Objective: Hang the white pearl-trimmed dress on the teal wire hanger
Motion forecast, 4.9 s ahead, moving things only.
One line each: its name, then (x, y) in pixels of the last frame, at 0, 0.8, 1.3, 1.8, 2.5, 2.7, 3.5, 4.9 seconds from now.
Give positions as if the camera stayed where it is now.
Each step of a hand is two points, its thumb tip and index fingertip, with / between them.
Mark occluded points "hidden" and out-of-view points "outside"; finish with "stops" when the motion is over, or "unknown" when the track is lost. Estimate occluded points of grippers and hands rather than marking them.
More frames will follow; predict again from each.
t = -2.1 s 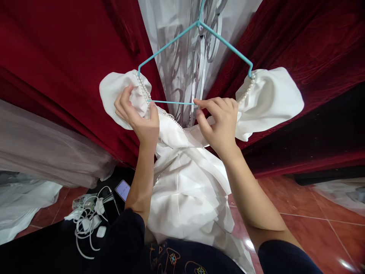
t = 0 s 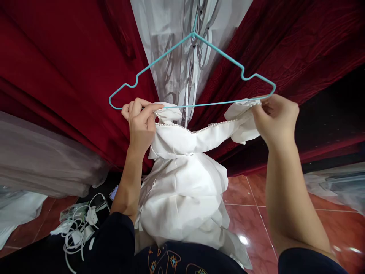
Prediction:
teal wire hanger: (193, 76) (200, 76) (202, 78) (203, 77) (200, 78) (199, 76) (190, 77) (190, 78)
left hand: (150, 113)/(162, 109) (117, 126)/(107, 118) (126, 80)/(128, 57) (141, 96)/(142, 92) (153, 108)/(149, 103) (182, 120)/(183, 120) (160, 103)/(162, 111) (160, 105)/(162, 113)
right hand: (250, 99)/(250, 103) (215, 109)/(210, 108) (214, 112)/(207, 110) (215, 112)/(208, 108) (211, 112)/(205, 110) (212, 112)/(206, 110) (276, 106)/(290, 96) (237, 94)/(239, 91)

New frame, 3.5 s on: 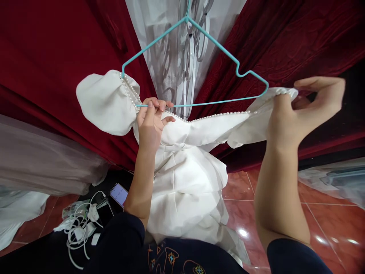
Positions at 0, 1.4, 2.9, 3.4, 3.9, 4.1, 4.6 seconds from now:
white pearl-trimmed dress: (185, 171) (184, 169) (185, 171) (184, 167) (182, 166) stops
left hand: (154, 99)/(157, 107) (155, 102)/(157, 109) (160, 107)/(166, 108) (144, 103)/(137, 90) (129, 100)/(132, 77) (106, 94)/(117, 81) (107, 98)/(108, 85)
right hand: (278, 99)/(293, 88) (236, 88)/(238, 84) (196, 113)/(188, 109) (196, 114)/(186, 108) (197, 113)/(188, 108) (201, 113)/(190, 109) (199, 111)/(191, 110)

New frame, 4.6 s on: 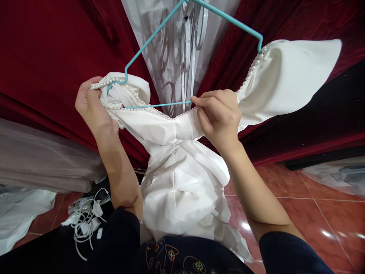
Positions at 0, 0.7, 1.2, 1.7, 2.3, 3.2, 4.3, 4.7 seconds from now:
white pearl-trimmed dress: (180, 164) (182, 164) (184, 169) (188, 169) (184, 172) (187, 178) (181, 178) (186, 175)
teal wire hanger: (190, 61) (189, 60) (184, 60) (180, 59) (174, 61) (191, 59) (201, 59) (198, 58)
left hand: (100, 95)/(100, 81) (90, 101)/(95, 97) (112, 123)/(104, 116) (152, 108)/(156, 101) (145, 110)/(148, 108) (148, 113)/(152, 107) (133, 79)/(138, 79) (179, 105)/(198, 101)
right hand: (200, 107)/(191, 105) (199, 104)/(190, 104) (195, 106)/(186, 104) (196, 108)/(183, 102) (266, 50)/(267, 49) (215, 107)/(206, 98) (222, 103)/(214, 97) (230, 110)/(226, 96)

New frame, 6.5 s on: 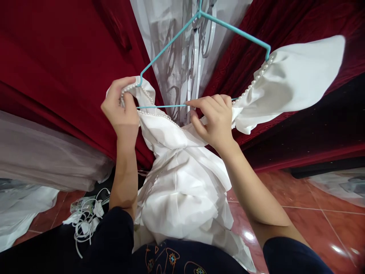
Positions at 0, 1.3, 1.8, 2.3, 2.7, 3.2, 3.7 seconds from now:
white pearl-trimmed dress: (182, 167) (186, 172) (186, 172) (184, 176) (184, 181) (182, 177) (184, 173)
teal wire hanger: (202, 68) (192, 70) (187, 68) (189, 67) (203, 70) (203, 65) (204, 66)
left hand: (127, 87)/(132, 78) (145, 108)/(148, 108) (137, 106)/(140, 105) (140, 104)/(142, 104) (149, 117)/(152, 114) (94, 99)/(88, 83) (88, 95)/(87, 79)
right hand: (194, 112)/(186, 107) (194, 117)/(182, 110) (284, 55)/(279, 48) (265, 111)/(272, 97) (215, 109)/(206, 102) (217, 112)/(208, 101) (217, 113)/(206, 101)

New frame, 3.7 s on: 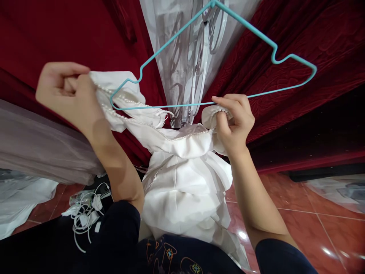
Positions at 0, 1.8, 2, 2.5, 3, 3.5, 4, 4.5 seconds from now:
teal wire hanger: (211, 62) (197, 62) (197, 61) (194, 61) (193, 63) (196, 64) (195, 64) (195, 60)
left hand: (90, 88)/(89, 70) (172, 92)/(170, 99) (172, 94)/(170, 100) (170, 95)/(169, 100) (169, 96)/(168, 99) (169, 97)/(169, 100) (169, 97)/(168, 99) (181, 110)/(188, 109)
right hand: (221, 112)/(212, 99) (288, 88)/(303, 87) unknown

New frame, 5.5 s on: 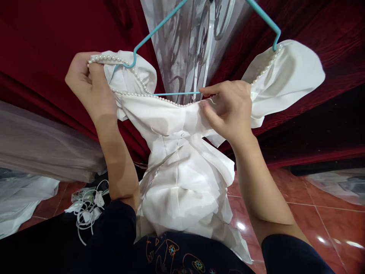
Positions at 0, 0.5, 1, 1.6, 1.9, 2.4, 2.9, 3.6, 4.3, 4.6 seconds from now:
white pearl-trimmed dress: (184, 160) (184, 159) (185, 160) (185, 163) (186, 165) (184, 165) (184, 165) (184, 164) (182, 173) (183, 174)
teal wire hanger: (208, 47) (208, 45) (210, 43) (206, 45) (209, 45) (206, 44) (200, 45) (202, 44) (222, 49) (223, 49)
left hand: (93, 69)/(107, 60) (99, 89)/(104, 81) (119, 105)/(124, 110) (132, 91)/(143, 80) (150, 97)/(160, 93) (151, 101)/(163, 98) (145, 100)/(157, 97) (147, 99)/(159, 94) (126, 112)/(129, 98) (103, 99)/(104, 100)
right hand: (204, 104)/(199, 96) (196, 113)/(196, 93) (200, 109)/(200, 92) (201, 104)/(198, 95) (212, 104)/(207, 93) (262, 85)/(275, 73) (299, 46)/(310, 35) (299, 90)/(312, 85) (228, 98)/(220, 91) (229, 98)/(220, 90)

